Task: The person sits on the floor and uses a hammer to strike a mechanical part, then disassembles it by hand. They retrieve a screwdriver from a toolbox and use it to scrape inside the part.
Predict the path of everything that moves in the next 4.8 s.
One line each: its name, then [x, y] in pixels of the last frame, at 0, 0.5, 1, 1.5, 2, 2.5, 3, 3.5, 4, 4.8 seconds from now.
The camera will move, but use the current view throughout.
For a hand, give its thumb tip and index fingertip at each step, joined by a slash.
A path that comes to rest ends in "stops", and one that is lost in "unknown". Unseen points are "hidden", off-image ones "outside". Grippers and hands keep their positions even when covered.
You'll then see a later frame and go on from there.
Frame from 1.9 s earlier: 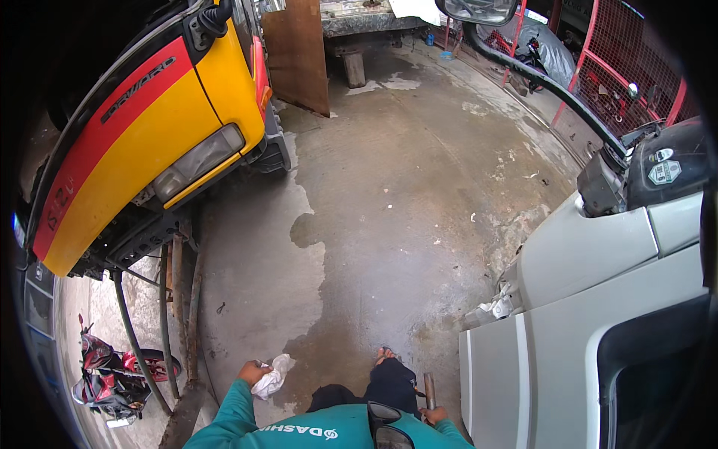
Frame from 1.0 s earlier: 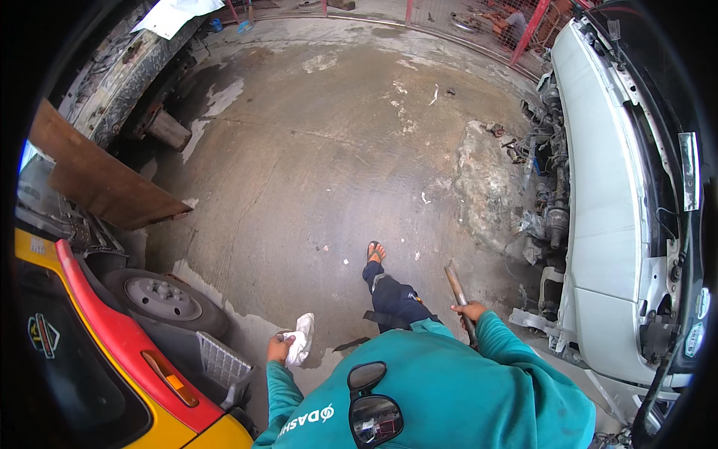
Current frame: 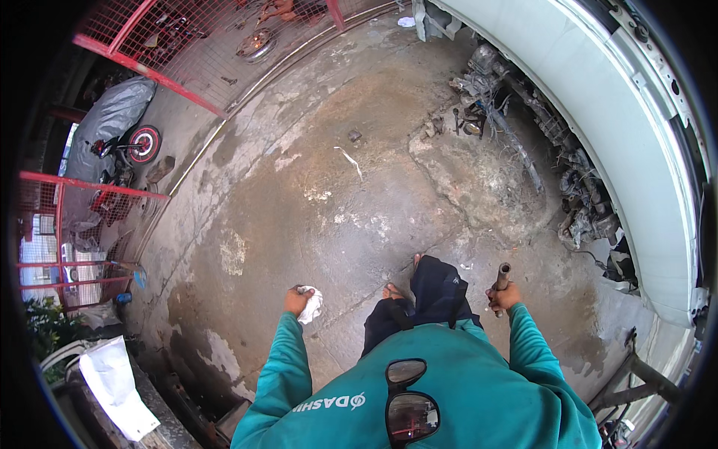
metal ball-peen hammer: [500, 283] [449, 221] [464, 177] [464, 187] [458, 196] [467, 184] [441, 169] [446, 172] [445, 169] [453, 179]
white rag: [311, 304] [370, 163] [425, 160] [452, 179] [480, 172] [483, 161] stops
grey cast-metal mechanical part: [433, 127] [433, 127] [433, 127] [433, 127] [433, 127] [433, 127] [433, 127] [431, 126] [430, 126] [419, 133]
left hand: [312, 291]/[306, 289] [379, 157]/[377, 150] [436, 155]/[436, 155] [451, 170]/[456, 158] [481, 162]/[483, 160] [460, 145]/[467, 136] [434, 127]/[447, 117] [437, 119]/[436, 120] [430, 123]/[438, 112] [414, 133]/[411, 118]
right hand: [487, 294]/[492, 291] [447, 205]/[454, 206] [463, 159]/[468, 163] [454, 177]/[461, 174] [459, 186]/[454, 185] [445, 170]/[449, 174] [434, 158]/[432, 163] [438, 160]/[437, 165] [436, 158]/[436, 164] [444, 171]/[442, 173]

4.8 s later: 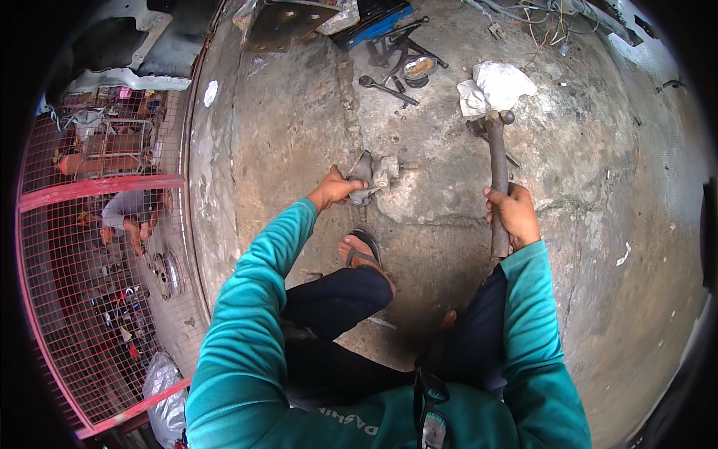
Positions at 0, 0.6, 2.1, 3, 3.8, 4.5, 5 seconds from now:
metal ball-peen hammer: [498, 171] [465, 186] [468, 195] [471, 191] [482, 191] [469, 189] [481, 192]
steel chisel: [513, 159] [513, 159] [513, 159] [513, 159] [499, 139] [341, 126] [341, 152]
grey cast-metal mechanical part: [371, 177] [370, 174] [375, 172] [372, 179] [370, 171] [346, 181] [346, 181]
left hand: [366, 185]/[337, 169] [304, 154]/[306, 143] [376, 186]/[380, 159] [377, 193]/[376, 165] [383, 184]/[382, 157] [359, 128]/[367, 127] [353, 142]/[362, 137]
right hand: [488, 190]/[487, 195] [452, 199]/[457, 204] [447, 217]/[464, 220] [440, 219]/[466, 217] [508, 151]/[514, 141] [453, 188]/[475, 186] [462, 192]/[467, 193]

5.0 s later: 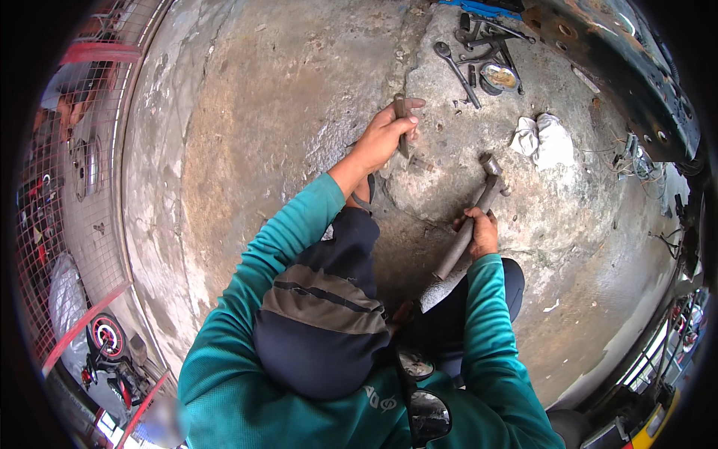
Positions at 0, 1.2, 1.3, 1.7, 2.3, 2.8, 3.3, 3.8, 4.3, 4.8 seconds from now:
metal ball-peen hammer: [478, 211] [498, 232] [498, 232] [483, 241] [419, 264] [419, 249] [442, 241] [415, 280] [415, 287] [410, 299]
steel chisel: [402, 123] [381, 191] [381, 191] [380, 192] [394, 193] [404, 192] [402, 195] [401, 197] [401, 190] [395, 191]
left hand: [415, 117]/[424, 115] [399, 195]/[401, 185] [399, 196]/[402, 185] [396, 196]/[399, 184] [400, 197]/[406, 181] [393, 198]/[411, 180] [388, 195]/[409, 177] [395, 196]/[412, 180] [393, 196]/[410, 179] [386, 193]/[408, 179]
right hand: [469, 208]/[469, 208] [484, 270]/[489, 251] [484, 271]/[488, 251] [473, 274]/[476, 251] [435, 293]/[446, 265] [428, 283]/[456, 256] [448, 266]/[470, 249] [433, 282]/[458, 255] [429, 283]/[457, 247] [436, 325]/[459, 284]

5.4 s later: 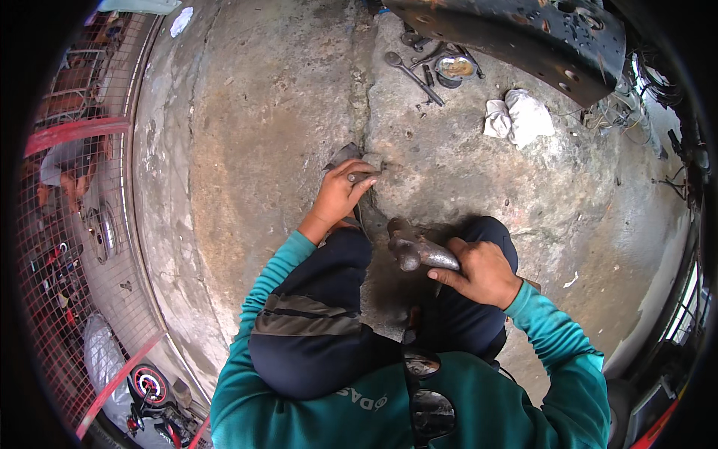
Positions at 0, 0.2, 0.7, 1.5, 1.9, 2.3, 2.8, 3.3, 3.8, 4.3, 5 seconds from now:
metal ball-peen hammer: [429, 253] [443, 255] [465, 264] [434, 192] [536, 249] [454, 209] [441, 186] [632, 321] [460, 209] [478, 191] [456, 215]
steel chisel: [361, 176] [356, 179] [377, 159] [390, 166] [393, 166] [374, 161] [380, 163] [381, 161] [367, 148] [382, 161] [379, 153]
left hand: [374, 182]/[372, 171] [369, 182]/[367, 172] [385, 173]/[376, 167] [394, 177]/[390, 161] [396, 176]/[388, 160] [387, 175]/[376, 162] [392, 180]/[383, 164] [390, 177]/[379, 163] [383, 164]/[366, 163] [391, 177]/[379, 162] [389, 171]/[372, 166]
right hand: [432, 277]/[452, 257] [446, 279]/[467, 266] [464, 294]/[479, 277] [433, 222]/[453, 215] [460, 246]/[476, 226] [466, 242]/[471, 224] [462, 215]/[464, 201] [508, 278]/[568, 236] [480, 236]/[483, 219] [464, 249]/[475, 225] [471, 243]/[472, 223]

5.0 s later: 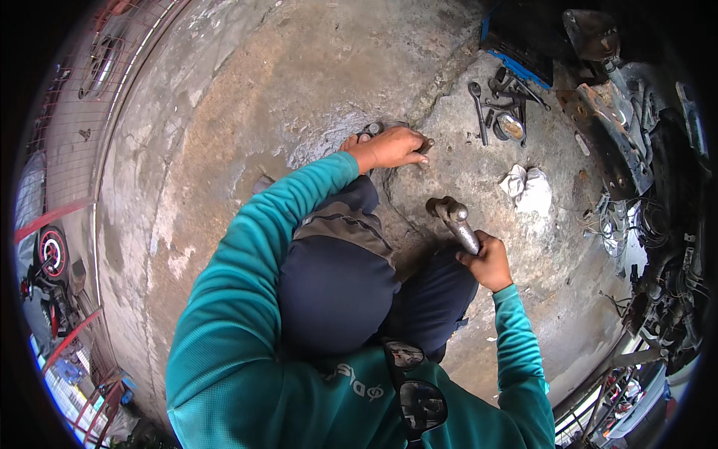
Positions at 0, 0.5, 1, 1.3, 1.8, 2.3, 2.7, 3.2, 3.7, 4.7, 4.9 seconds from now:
metal ball-peen hammer: [460, 227] [454, 194] [472, 204] [464, 220] [415, 232] [435, 240] [444, 249] [449, 242] [451, 240] [442, 236] [445, 256]
steel chisel: [425, 145] [418, 140] [401, 151] [398, 170] [399, 181] [389, 182] [398, 151] [413, 191] [414, 189] [424, 181] [417, 188]
left hand: [425, 164]/[411, 151] [418, 166]/[413, 152] [409, 166]/[407, 156] [403, 178]/[404, 165] [393, 185]/[406, 178] [386, 182]/[403, 176] [404, 162]/[407, 156] [403, 208]/[418, 210] [407, 203]/[425, 202] [415, 188]/[427, 182] [410, 189]/[423, 184]
right hand: [461, 254]/[468, 239] [464, 222]/[471, 211] [466, 240]/[478, 233] [458, 254]/[469, 237] [425, 262]/[437, 245] [441, 265]/[449, 255] [441, 271]/[450, 264] [445, 264]/[451, 258] [445, 265]/[450, 260] [445, 256]/[456, 245] [449, 267]/[461, 252]

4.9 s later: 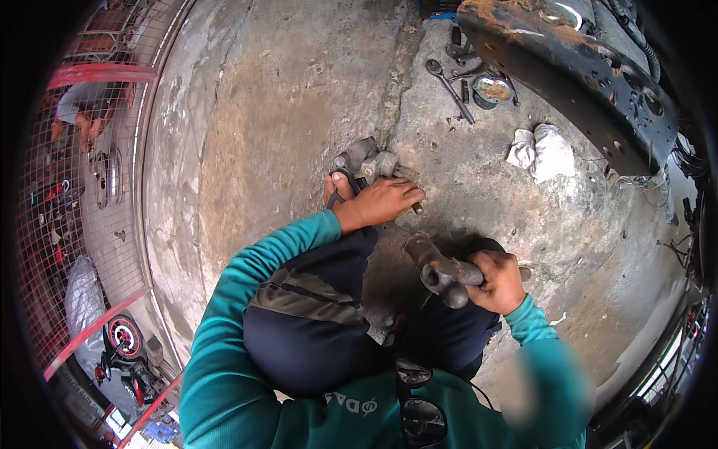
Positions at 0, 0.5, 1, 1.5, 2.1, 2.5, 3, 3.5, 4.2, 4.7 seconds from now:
metal ball-peen hammer: [454, 273] [456, 249] [461, 231] [477, 217] [480, 220] [477, 218] [476, 217] [485, 228] [466, 283] [472, 256]
steel chisel: [414, 203] [414, 198] [408, 176] [385, 149] [381, 157] [410, 225] [410, 225] [423, 223] stops
grey cast-metal mechanical part: [368, 159] [368, 159] [368, 159] [380, 160] [376, 174] [371, 166] stops
left hand: [407, 207]/[418, 197] [408, 199]/[422, 189] [412, 178]/[418, 164] [386, 159]/[379, 149] [386, 172]/[376, 155] [413, 236]/[421, 229] [416, 242]/[419, 235] [432, 232]/[420, 221] [434, 227]/[419, 219] [430, 225]/[421, 217]
right hand: [462, 283]/[471, 263] [463, 258]/[469, 241] [466, 247]/[476, 236] [479, 235]/[494, 228] [475, 233]/[488, 225] [478, 234]/[489, 226] [479, 235]/[492, 228] [480, 250]/[497, 247] [468, 298]/[482, 282] [477, 277]/[487, 264]

